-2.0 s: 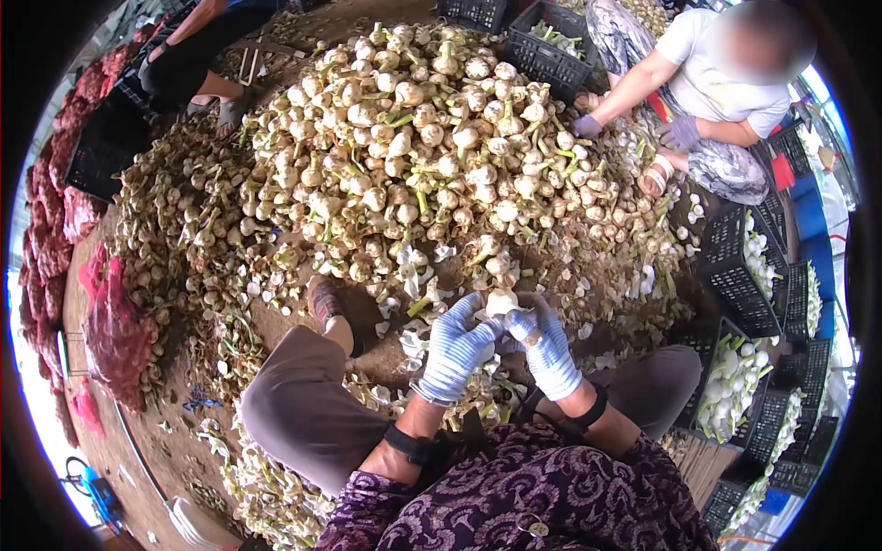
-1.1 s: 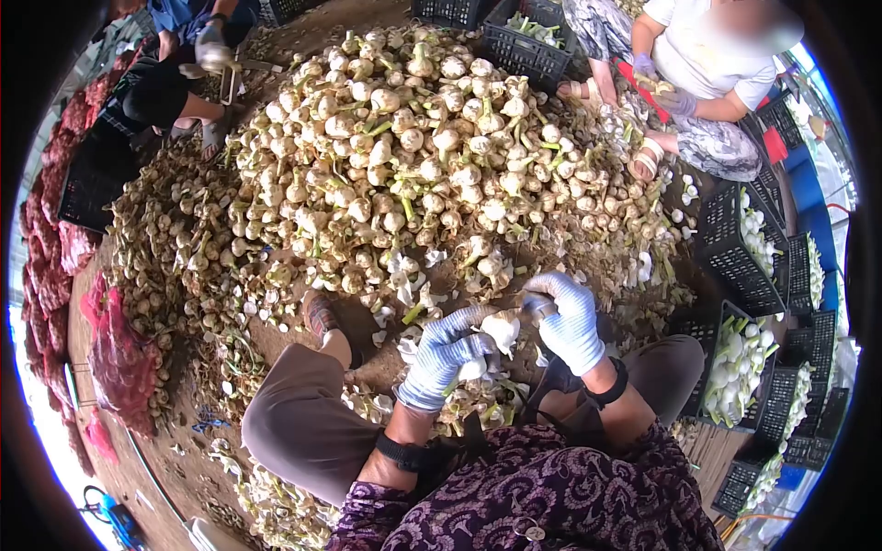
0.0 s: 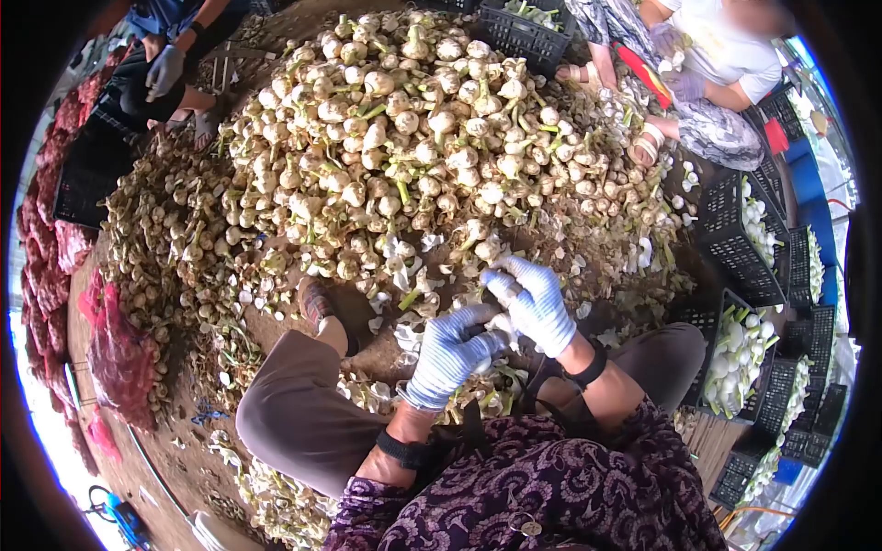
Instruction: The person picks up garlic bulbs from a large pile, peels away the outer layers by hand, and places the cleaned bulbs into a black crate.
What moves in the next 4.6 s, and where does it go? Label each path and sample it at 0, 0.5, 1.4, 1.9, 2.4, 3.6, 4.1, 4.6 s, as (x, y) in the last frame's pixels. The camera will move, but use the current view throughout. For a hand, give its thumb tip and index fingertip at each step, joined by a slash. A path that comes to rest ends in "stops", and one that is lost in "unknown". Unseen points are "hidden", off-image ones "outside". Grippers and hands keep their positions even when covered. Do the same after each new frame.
garlic bulb: (502, 325) (500, 322) (496, 321) (494, 313) (490, 317) (600, 266) hidden hidden
left hand: (504, 336)/(504, 316) (500, 338)/(499, 306) (496, 339)/(496, 307) (495, 331)/(491, 301) (503, 331)/(492, 294) (501, 288)/(504, 264) (495, 301)/(498, 294) (440, 306)/(441, 294)
right hand: (488, 286)/(486, 275) (526, 304)/(520, 278) (518, 308)/(507, 279) (525, 305)/(519, 272) (519, 306)/(514, 281) (631, 252)/(617, 264) (625, 193)/(618, 193) (407, 255)/(399, 242)

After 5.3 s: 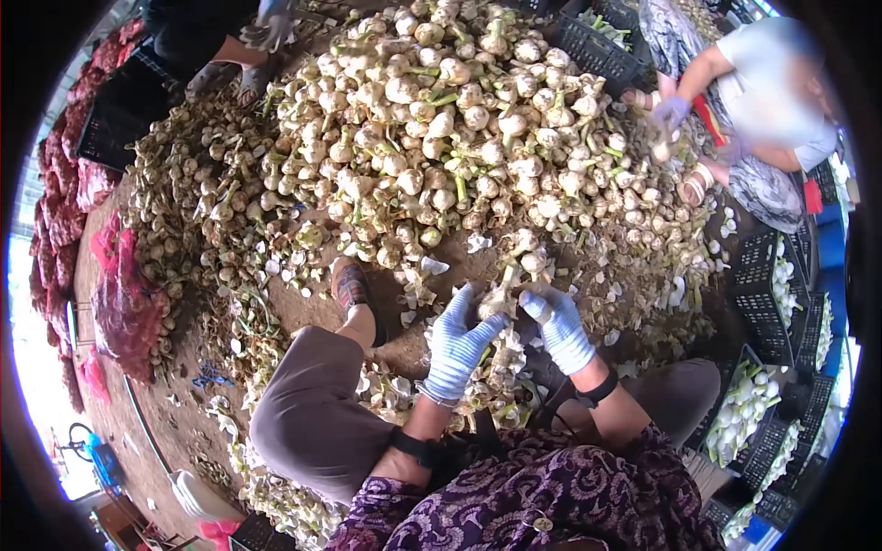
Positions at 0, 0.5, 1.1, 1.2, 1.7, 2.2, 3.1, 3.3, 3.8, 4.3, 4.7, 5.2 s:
garlic bulb with thin stem: (495, 306) (522, 331) (523, 326) (522, 322) (515, 320) (536, 327) (545, 317) (553, 317) (550, 341) (516, 345) hidden hidden
garlic bulb with thick green stem: (525, 240) (525, 240) (525, 240) (525, 240) (525, 240) (525, 240) (525, 240) (525, 240) (525, 240) (525, 240) (530, 242) (498, 287)
left hand: (504, 318)/(488, 290) (534, 348)/(524, 313) (506, 312)/(522, 313) (519, 321)/(529, 319) (504, 312)/(523, 313) (509, 329)/(505, 307) (535, 335)/(535, 336) (488, 319)/(482, 323) (524, 332)/(530, 335) (501, 325)/(496, 313) (497, 340)/(503, 328) (501, 317)/(476, 281)
right hand: (521, 296)/(514, 302) (538, 322)/(528, 303) (542, 330)/(538, 306) (545, 334)/(538, 310) (578, 296)/(568, 287) (551, 314)/(547, 313) (568, 307)/(566, 305) (579, 307)/(572, 307) (579, 323)/(562, 314) (544, 331)/(534, 325) (529, 256)/(533, 241) (516, 276)/(504, 277)

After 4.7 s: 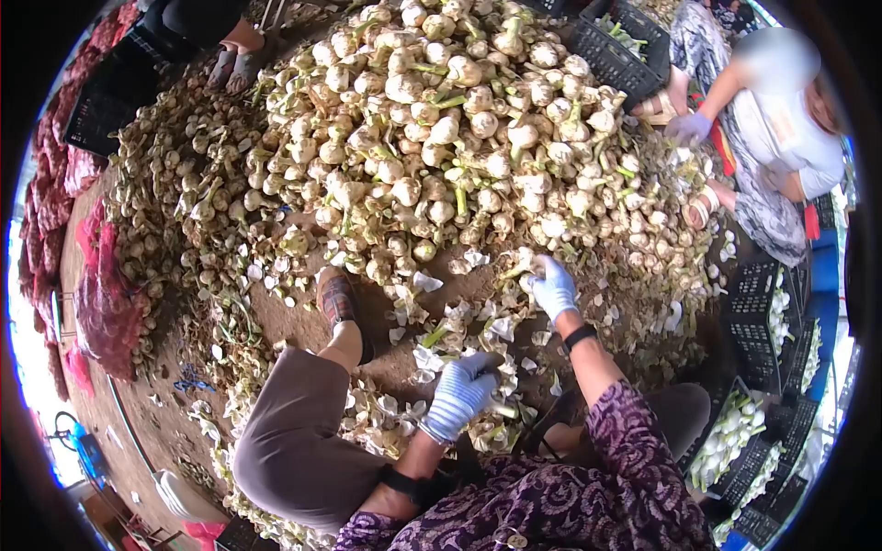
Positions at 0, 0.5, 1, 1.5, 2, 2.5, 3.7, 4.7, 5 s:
garlic bulb with thick green stem: (531, 262) (497, 316) (521, 373) (519, 396) (533, 383) (531, 394) (568, 406) (569, 410) (564, 393)
left hand: (494, 378)/(501, 364) (500, 353)/(475, 313) (529, 386)/(513, 350) (525, 408)/(524, 373) (548, 407)/(521, 352) (531, 406)/(535, 377) (572, 428)/(549, 374) (545, 412)/(546, 390) (551, 403)/(556, 385)
right hand: (530, 277)/(534, 262) (517, 306)/(503, 305) (542, 349)/(534, 338) (547, 388)/(545, 365) (552, 367)/(543, 356) (558, 389)/(557, 368) (597, 408)/(590, 387) (617, 379)/(619, 366) (579, 400)/(580, 397)

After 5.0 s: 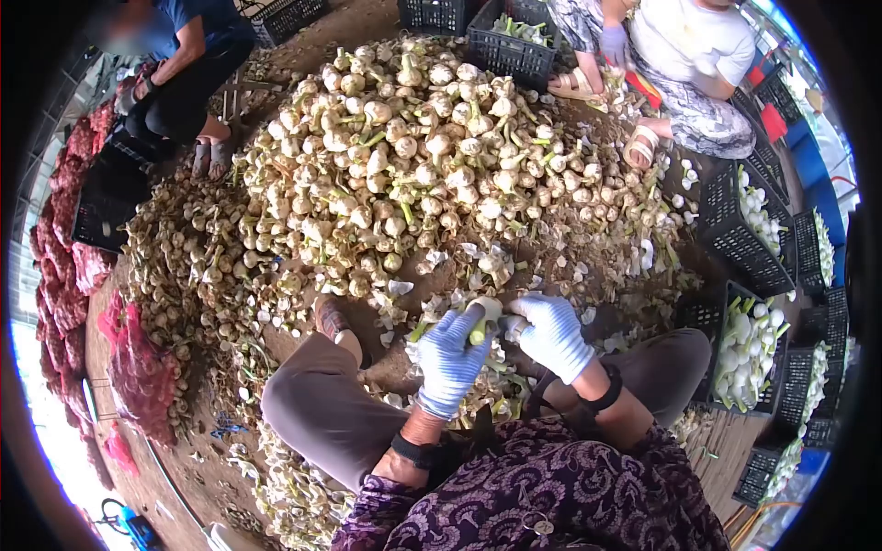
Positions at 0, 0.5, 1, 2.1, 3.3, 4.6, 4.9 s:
garlic bulb with thick green stem: (485, 313) (491, 318) (489, 325) (458, 337) hidden hidden hidden
large garlic bulb: (489, 263) (489, 263) (489, 263) (489, 263) (486, 250) (470, 278) (465, 285)
left hand: (483, 328)/(479, 310) (484, 331)/(479, 312) (485, 342)/(483, 319) (439, 299)/(461, 303) (360, 235)/(356, 223) (461, 296)/(477, 273) (462, 300)/(458, 264)
right hand: (509, 320)/(511, 318) (516, 313)/(517, 302) (512, 320)/(507, 307) (542, 313)/(534, 288) (483, 256)/(482, 244) (487, 260)/(480, 261) (491, 267)/(479, 256)

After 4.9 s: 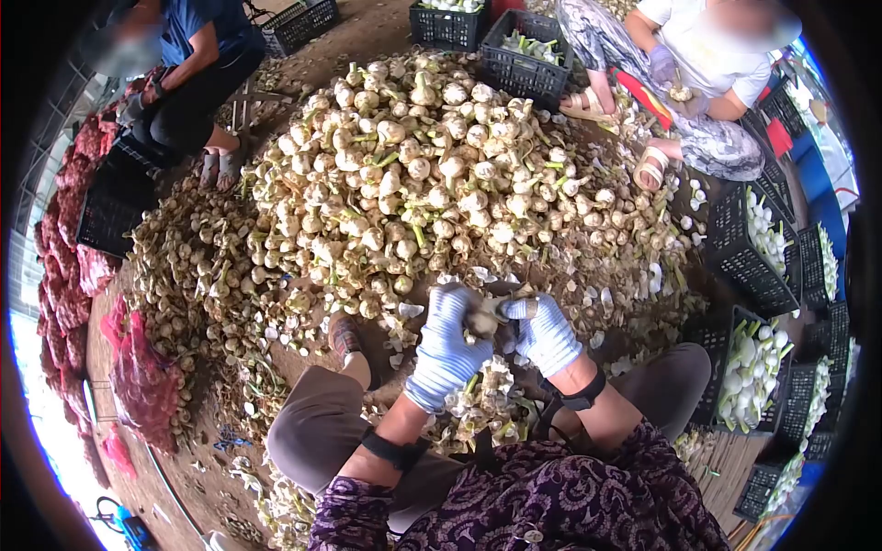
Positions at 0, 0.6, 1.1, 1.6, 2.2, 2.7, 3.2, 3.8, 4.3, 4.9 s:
large garlic bulb: (482, 320) (478, 314) (479, 301) (514, 308) (557, 297) (563, 311) (558, 315) (587, 300) hidden hidden
left hand: (479, 334)/(477, 300) (494, 314)/(484, 299) (485, 302)/(484, 286) (493, 319)/(501, 293) (512, 338)/(510, 330) (484, 329)/(476, 333) (561, 339)/(555, 329) (476, 296)/(486, 285) (394, 367)/(389, 337) (362, 294)/(369, 284)
right hand: (508, 303)/(497, 291) (509, 321)/(496, 300) (538, 292)/(529, 289) (538, 286)/(529, 285) (566, 281)/(556, 274) (573, 294)/(558, 293) (588, 305)/(562, 300) (605, 293)/(592, 284) (775, 299)/(785, 284) (374, 245)/(363, 232)

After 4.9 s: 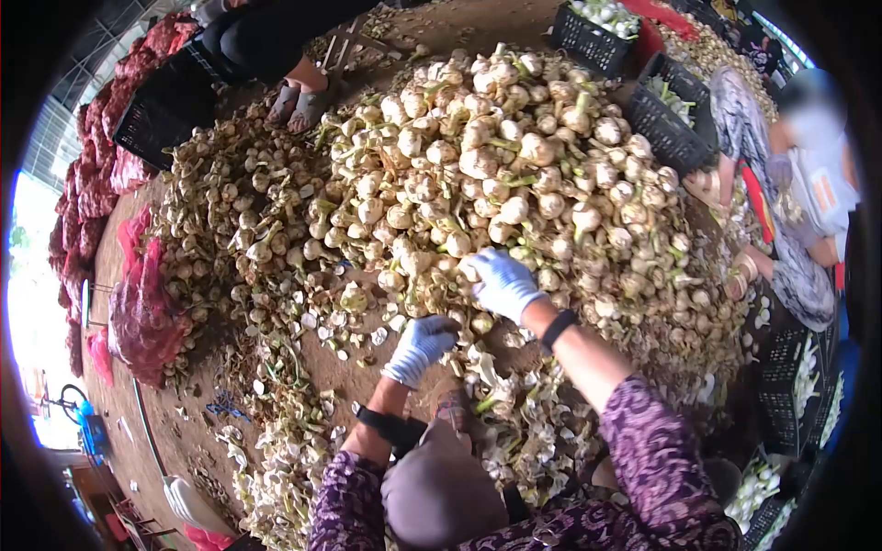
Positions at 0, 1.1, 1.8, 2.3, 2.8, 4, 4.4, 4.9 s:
small garlic bulb with stem: (470, 271) (544, 344) (551, 340) (554, 346) (581, 365) (571, 363) (557, 358) (552, 354)
left hand: (450, 339)/(459, 328) (555, 354)/(551, 335) (559, 331)/(557, 332) (552, 327)/(561, 340) (575, 370)/(581, 364) (561, 356)/(562, 351) (542, 343)/(547, 346) (538, 354)/(541, 349)
right hand: (479, 283)/(470, 262) (561, 343)/(561, 331) (566, 356)/(568, 346) (588, 352)/(584, 346) (592, 354)/(591, 353) (578, 352)/(568, 347) (573, 364)/(574, 352) (568, 360)/(572, 348)

